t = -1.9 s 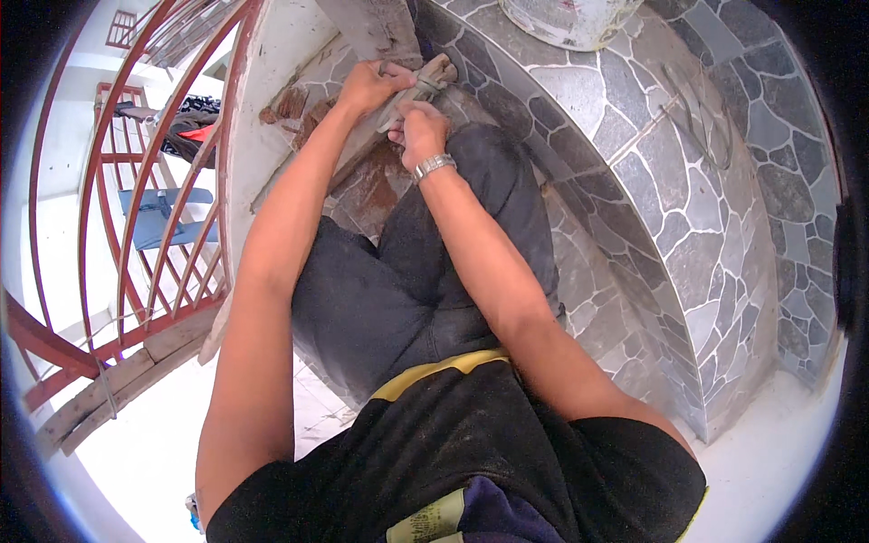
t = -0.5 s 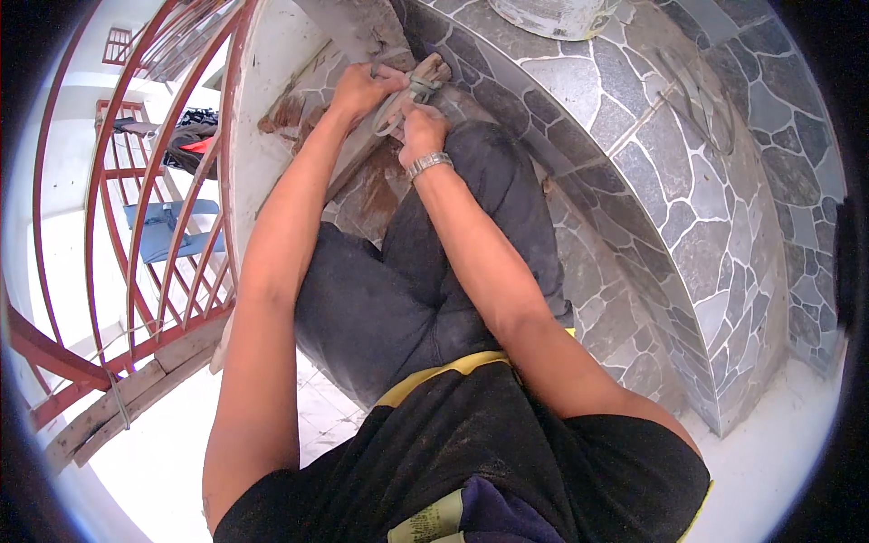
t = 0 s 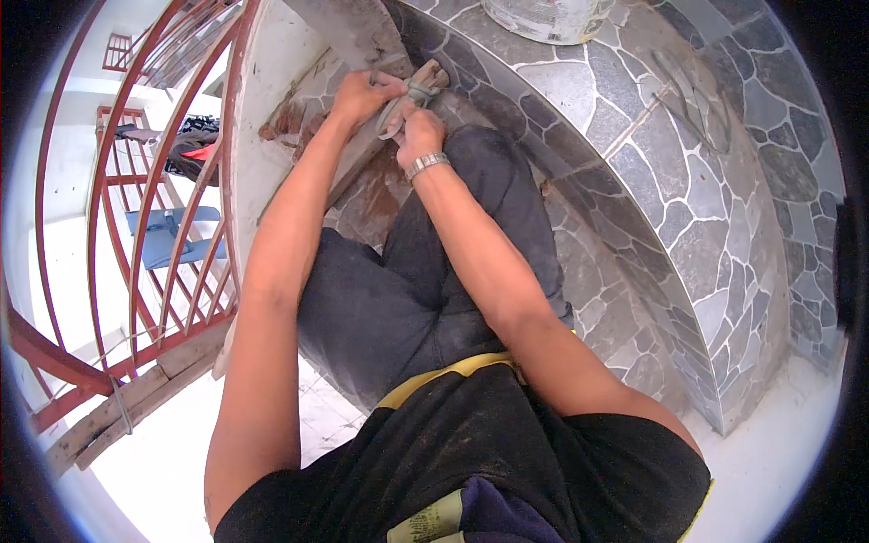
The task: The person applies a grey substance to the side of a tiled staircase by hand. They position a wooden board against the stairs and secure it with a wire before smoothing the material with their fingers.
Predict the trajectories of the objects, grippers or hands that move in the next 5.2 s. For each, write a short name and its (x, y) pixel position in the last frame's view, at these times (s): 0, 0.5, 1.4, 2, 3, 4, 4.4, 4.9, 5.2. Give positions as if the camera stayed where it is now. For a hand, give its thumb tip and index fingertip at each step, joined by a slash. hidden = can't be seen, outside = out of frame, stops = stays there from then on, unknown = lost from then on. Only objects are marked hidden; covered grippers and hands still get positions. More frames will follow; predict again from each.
left hand: (400, 87)/(394, 86) (402, 88)/(398, 88) (404, 70)/(400, 76) (412, 80)/(389, 87) (419, 85)/(384, 88) (423, 96)/(396, 98) (406, 92)/(403, 77) (418, 89)/(415, 73) (412, 89)/(408, 74)
right hand: (407, 98)/(401, 101) (413, 95)/(420, 97) (405, 75)/(405, 82) (414, 95)/(418, 102) (433, 65)/(439, 64) (385, 32)/(389, 34) (338, 118)/(331, 111) (409, 31)/(387, 39) (405, 93)/(387, 85)

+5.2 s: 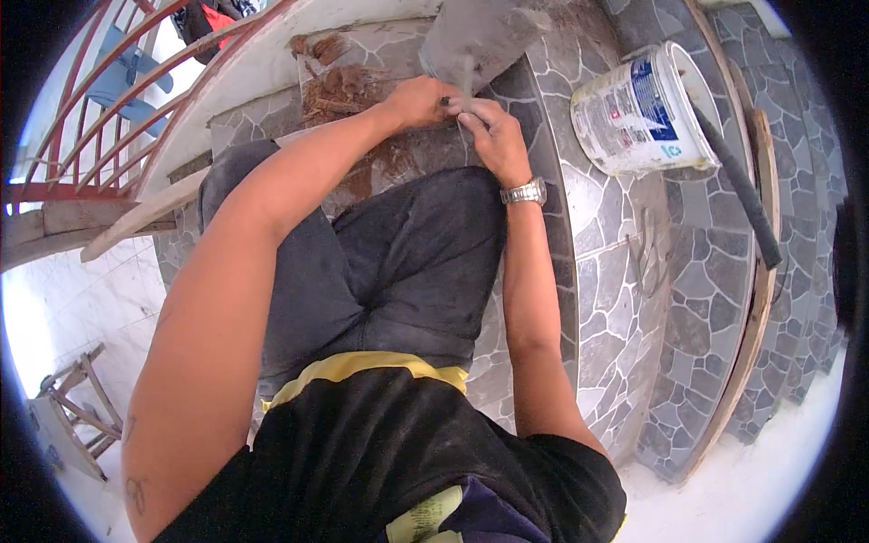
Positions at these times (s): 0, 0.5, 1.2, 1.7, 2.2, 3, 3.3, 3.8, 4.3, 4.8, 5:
left hand: (460, 111)/(464, 97) (460, 103)/(464, 97) (461, 102)/(454, 96) (458, 91)/(453, 85) (461, 101)/(455, 91) (462, 101)/(454, 94) (451, 90)/(446, 89) (424, 71)/(422, 73) (435, 77)/(421, 67) (453, 106)/(450, 100) (450, 103)/(453, 96)
right hand: (472, 116)/(463, 99) (482, 121)/(482, 130) (479, 123)/(479, 127) (471, 112)/(475, 113) (477, 108)/(477, 100) (477, 123)/(482, 117) (466, 106)/(468, 100) (415, 69)/(417, 67) (403, 61)/(402, 62) (426, 125)/(430, 123) (437, 125)/(442, 114)

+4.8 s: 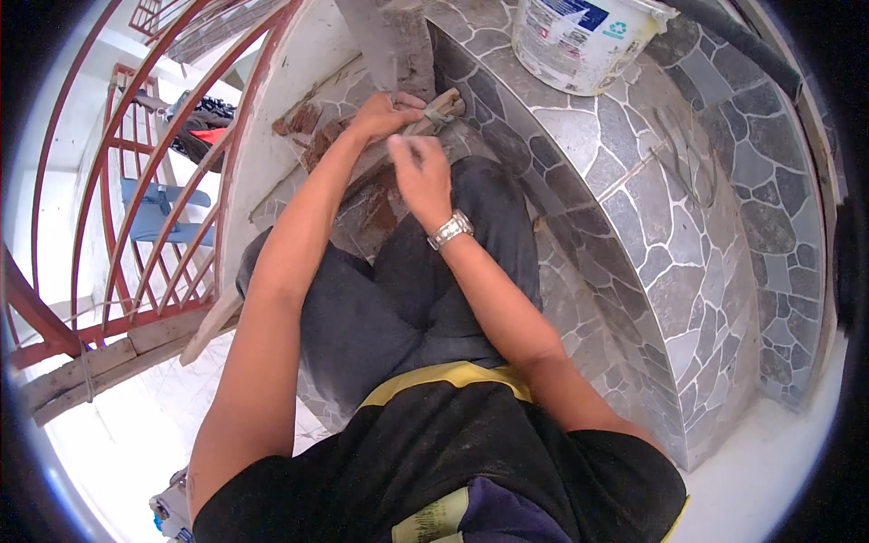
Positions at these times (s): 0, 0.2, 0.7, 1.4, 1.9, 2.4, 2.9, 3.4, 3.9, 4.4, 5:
right hand: (388, 147)/(394, 142) (405, 139)/(410, 125) (389, 142)/(392, 133) (392, 132)/(388, 144) (394, 141)/(400, 144) (415, 126)/(420, 127) (413, 130)/(406, 132) (403, 136)/(396, 141) (423, 115)/(417, 124) (427, 118)/(436, 116) (452, 96)/(458, 91)

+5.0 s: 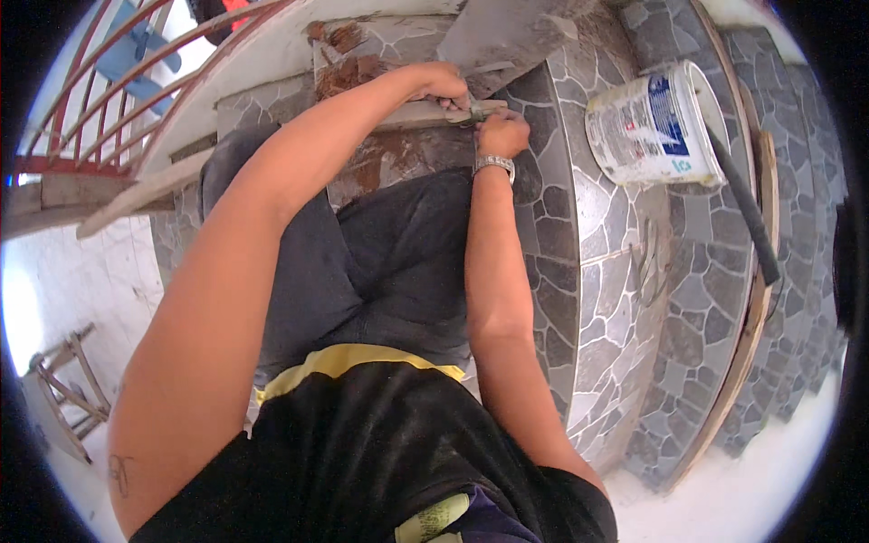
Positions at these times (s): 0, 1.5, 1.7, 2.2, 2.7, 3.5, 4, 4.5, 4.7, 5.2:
left hand: (467, 103)/(458, 105) (472, 104)/(457, 96) (470, 110)/(455, 100) (471, 108)/(457, 98) (459, 107)/(457, 106) (465, 101)/(448, 97) (461, 107)/(461, 94) (460, 90)/(458, 82) (460, 88)/(463, 83) (461, 98)/(463, 92)
right hand: (497, 109)/(503, 108) (509, 111)/(514, 105) (513, 108)/(517, 106) (508, 103)/(502, 98) (515, 97)/(506, 97) (493, 123)/(496, 122) (477, 114)/(490, 113) (483, 122)/(494, 115) (486, 123)/(491, 113) (486, 110)/(484, 130)

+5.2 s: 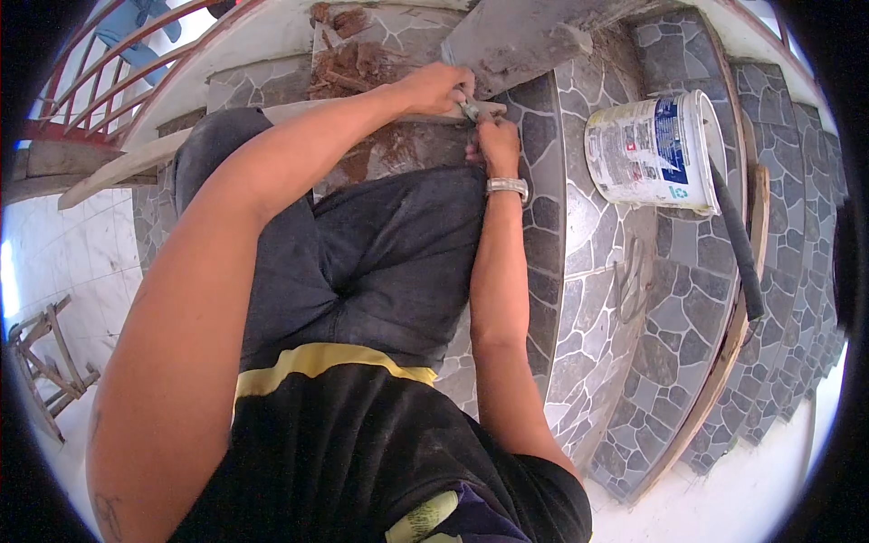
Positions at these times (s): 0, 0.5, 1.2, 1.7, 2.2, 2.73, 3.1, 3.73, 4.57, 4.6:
left hand: (460, 94)/(463, 88) (468, 109)/(467, 99) (464, 113)/(470, 100) (463, 115)/(467, 108) (465, 110)/(466, 102) (463, 105)/(468, 97) (459, 94)/(464, 85) (418, 38)/(416, 42) (400, 82)/(393, 74) (399, 82)/(395, 73)
right hand: (484, 109)/(479, 129) (488, 110)/(493, 123) (493, 105)/(488, 108) (501, 107)/(492, 114) (492, 109)/(485, 115) (490, 105)/(483, 111) (494, 112)/(483, 117) (440, 79)/(442, 74) (434, 51)/(435, 55) (427, 53)/(428, 58)

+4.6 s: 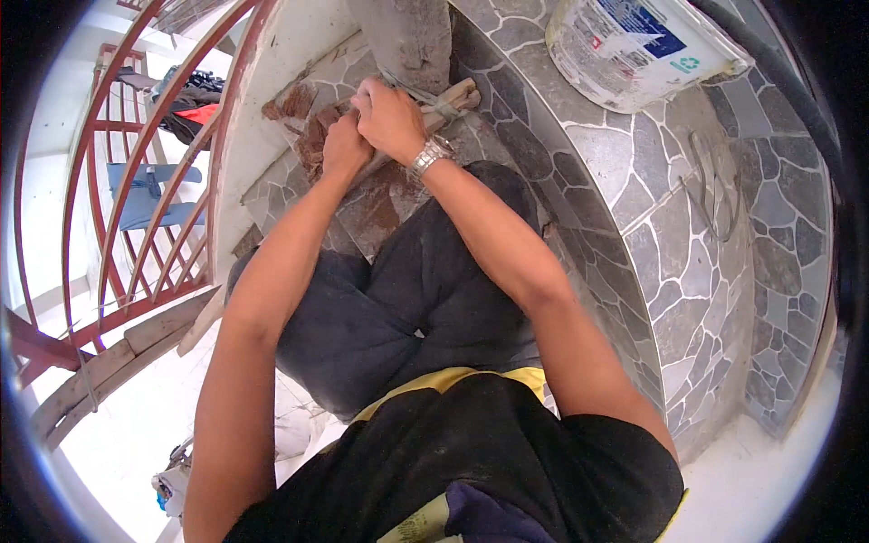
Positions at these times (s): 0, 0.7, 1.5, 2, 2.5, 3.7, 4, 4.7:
grey-green tying strap: (439, 106) (443, 104) (436, 111) (454, 101) (446, 99) (443, 102) (444, 103) (453, 93)
left hand: (373, 120)/(366, 114) (329, 61)/(339, 51) (428, 136)/(437, 89) (433, 98)/(434, 92) (441, 104)/(439, 100) (422, 90)/(419, 87) stops
right hand: (362, 91)/(370, 90) (480, 94)/(470, 98) (457, 102)/(448, 105) (472, 94)/(455, 84) (455, 89)/(448, 80) (476, 104)/(482, 105) (466, 122)/(466, 117) (466, 81)/(468, 74)

